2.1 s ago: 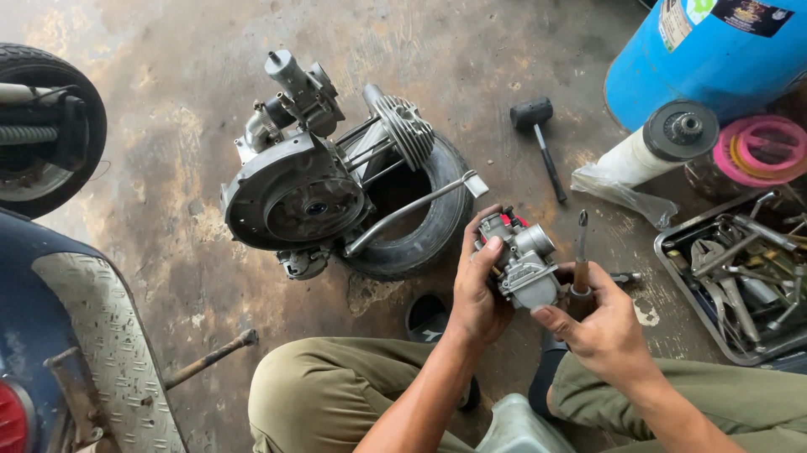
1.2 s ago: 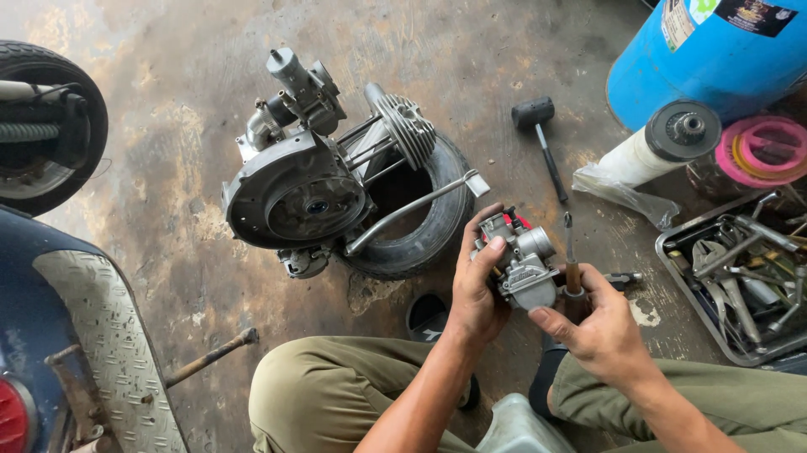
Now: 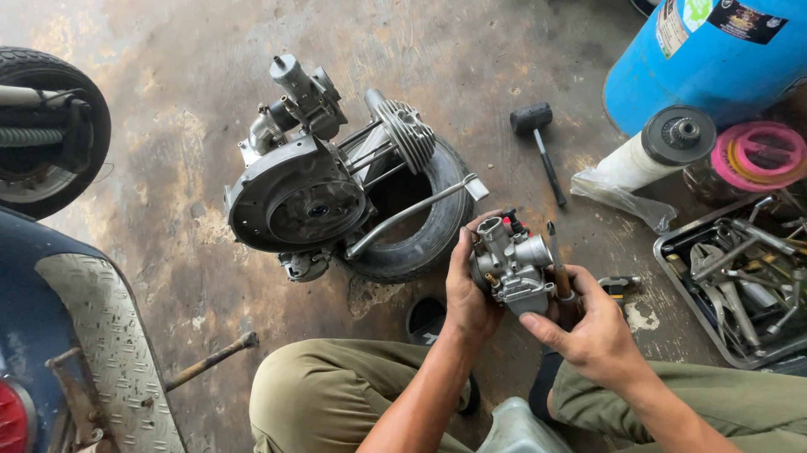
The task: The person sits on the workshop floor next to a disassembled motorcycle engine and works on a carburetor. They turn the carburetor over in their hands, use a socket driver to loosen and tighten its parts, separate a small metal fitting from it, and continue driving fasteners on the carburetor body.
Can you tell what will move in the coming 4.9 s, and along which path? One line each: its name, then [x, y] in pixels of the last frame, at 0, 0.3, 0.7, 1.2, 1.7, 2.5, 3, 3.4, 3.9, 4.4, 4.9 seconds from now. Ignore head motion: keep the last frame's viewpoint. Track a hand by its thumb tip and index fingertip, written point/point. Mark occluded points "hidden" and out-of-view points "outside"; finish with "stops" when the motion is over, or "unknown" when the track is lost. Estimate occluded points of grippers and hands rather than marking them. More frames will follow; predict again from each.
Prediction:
silver carburetor: [512, 263] [512, 263] [512, 263] [520, 259] [519, 256] [526, 258] [543, 263] [537, 268] [489, 243] [468, 226] [465, 225]
brown-handled screwdriver: [561, 277] [561, 276] [562, 276] [571, 282] [574, 288] [579, 282] [605, 276] [587, 289] [565, 254] [535, 289] [531, 288]
left hand: [464, 232]/[500, 215] [462, 231]/[500, 214] [461, 229]/[499, 213] [465, 229]/[497, 207] [460, 229]/[495, 206] [466, 231]/[501, 212] [487, 243]/[515, 233] [485, 231]/[529, 235] [460, 215]/[485, 221] [441, 222]/[435, 188] [448, 231]/[432, 186]
right hand: [530, 325]/[541, 276] [531, 324]/[541, 277] [531, 325]/[542, 274] [529, 317]/[570, 263] [528, 316]/[573, 262] [528, 313]/[570, 263] [542, 307]/[585, 256] [530, 312]/[575, 262] [560, 297]/[549, 257] [551, 316]/[542, 297] [547, 313]/[537, 299]

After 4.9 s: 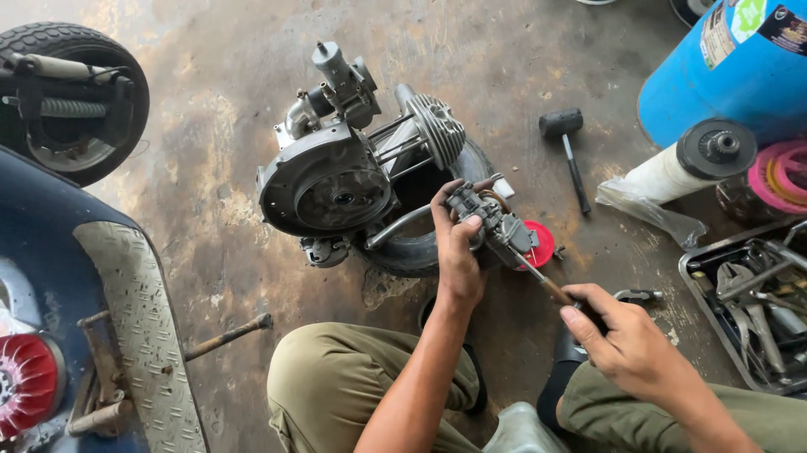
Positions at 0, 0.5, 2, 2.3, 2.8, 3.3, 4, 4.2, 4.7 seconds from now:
silver carburetor: [492, 223] [496, 226] [503, 235] [506, 240] stops
brown-handled screwdriver: [555, 291] [551, 292] [571, 275] [575, 276] [574, 279] stops
left hand: [475, 228]/[461, 182] [485, 215]/[467, 188] [486, 215]/[486, 203] [488, 217]/[488, 214] [493, 218]/[491, 218] [499, 218]/[496, 220] [493, 215]/[524, 225] [488, 214]/[523, 225] [493, 220]/[494, 221]
right hand: [569, 317]/[560, 302] [560, 313]/[548, 318] [579, 290]/[578, 281] [575, 299]/[574, 285] [574, 302]/[576, 289] [574, 303]/[586, 287] [576, 305]/[584, 286] stops

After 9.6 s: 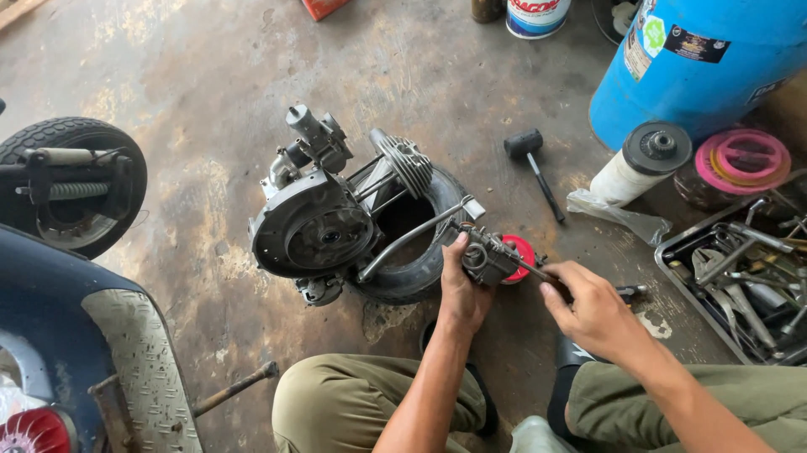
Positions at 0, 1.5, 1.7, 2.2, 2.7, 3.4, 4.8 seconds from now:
silver carburetor: [483, 253] [503, 268] [503, 266] [504, 266] [504, 265] [504, 260] [435, 232]
brown-handled screwdriver: [545, 277] [561, 285] [561, 285] [562, 283] [562, 284] [568, 277] [533, 253]
left hand: [459, 235]/[465, 233] [484, 248]/[475, 249] [486, 246]/[472, 248] [489, 243]/[470, 251] [488, 243]/[482, 244] [488, 234]/[485, 240] [407, 222]/[425, 218]
right hand: [544, 290]/[543, 276] [531, 276]/[533, 269] [533, 274]/[534, 269] [534, 272]/[537, 267] [534, 273]/[540, 268] [540, 278]/[542, 270] [525, 261]/[527, 255]

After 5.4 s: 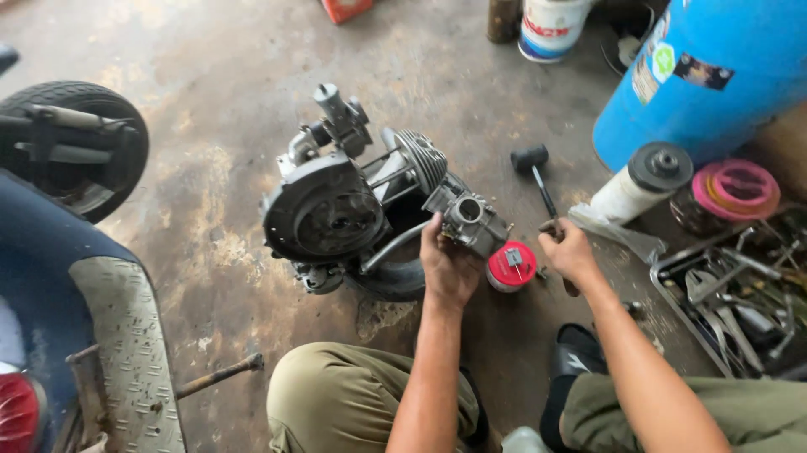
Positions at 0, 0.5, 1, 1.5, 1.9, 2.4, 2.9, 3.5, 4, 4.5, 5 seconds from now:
silver carburetor: [468, 218] [470, 212] [482, 216] [485, 215] [490, 216] [491, 217] [492, 218] [486, 217] stops
brown-handled screwdriver: [562, 258] [544, 208] [552, 271] stops
left hand: [434, 213]/[457, 208] [432, 211]/[468, 196] [460, 214]/[478, 202] [463, 217]/[485, 197] [467, 220]/[480, 199] [467, 219]/[491, 204] [469, 220]/[487, 203] [464, 214]/[469, 200] [463, 214]/[464, 205] [462, 222]/[477, 208] [462, 222]/[480, 207]
right hand: [542, 237]/[543, 231] [546, 221]/[527, 203] [559, 282]/[547, 268] [544, 280]/[530, 272] [546, 279]/[533, 274] [548, 279]/[532, 271] [547, 279]/[532, 270] [538, 287]/[542, 264] [543, 283]/[542, 268] [550, 282]/[548, 273] [547, 285]/[553, 266]

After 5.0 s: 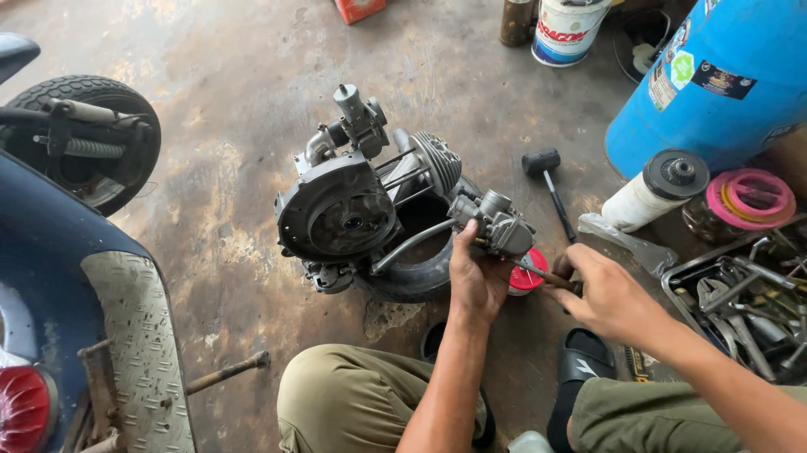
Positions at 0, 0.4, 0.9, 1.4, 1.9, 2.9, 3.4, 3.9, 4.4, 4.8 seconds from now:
silver carburetor: [493, 224] [489, 225] [497, 230] [498, 238] [505, 242] stops
brown-handled screwdriver: [554, 279] [552, 279] [546, 271] [544, 277] [541, 276] [534, 270] [542, 277] [536, 268] hidden hidden
left hand: [470, 227]/[489, 213] [466, 227]/[493, 215] [472, 226]/[494, 224] [475, 229]/[484, 239] [484, 235]/[499, 244] [480, 233]/[471, 253] [489, 231]/[470, 242] [489, 231]/[472, 245] [487, 233]/[473, 244] [486, 232]/[479, 241]
right hand: [554, 293]/[561, 274] [556, 293]/[560, 274] [549, 279]/[545, 257] [547, 283]/[509, 266] [541, 279]/[514, 269] [534, 278]/[543, 272] [538, 289]/[551, 278] [533, 279]/[541, 261] [533, 273]/[524, 260] [539, 268]/[521, 261]

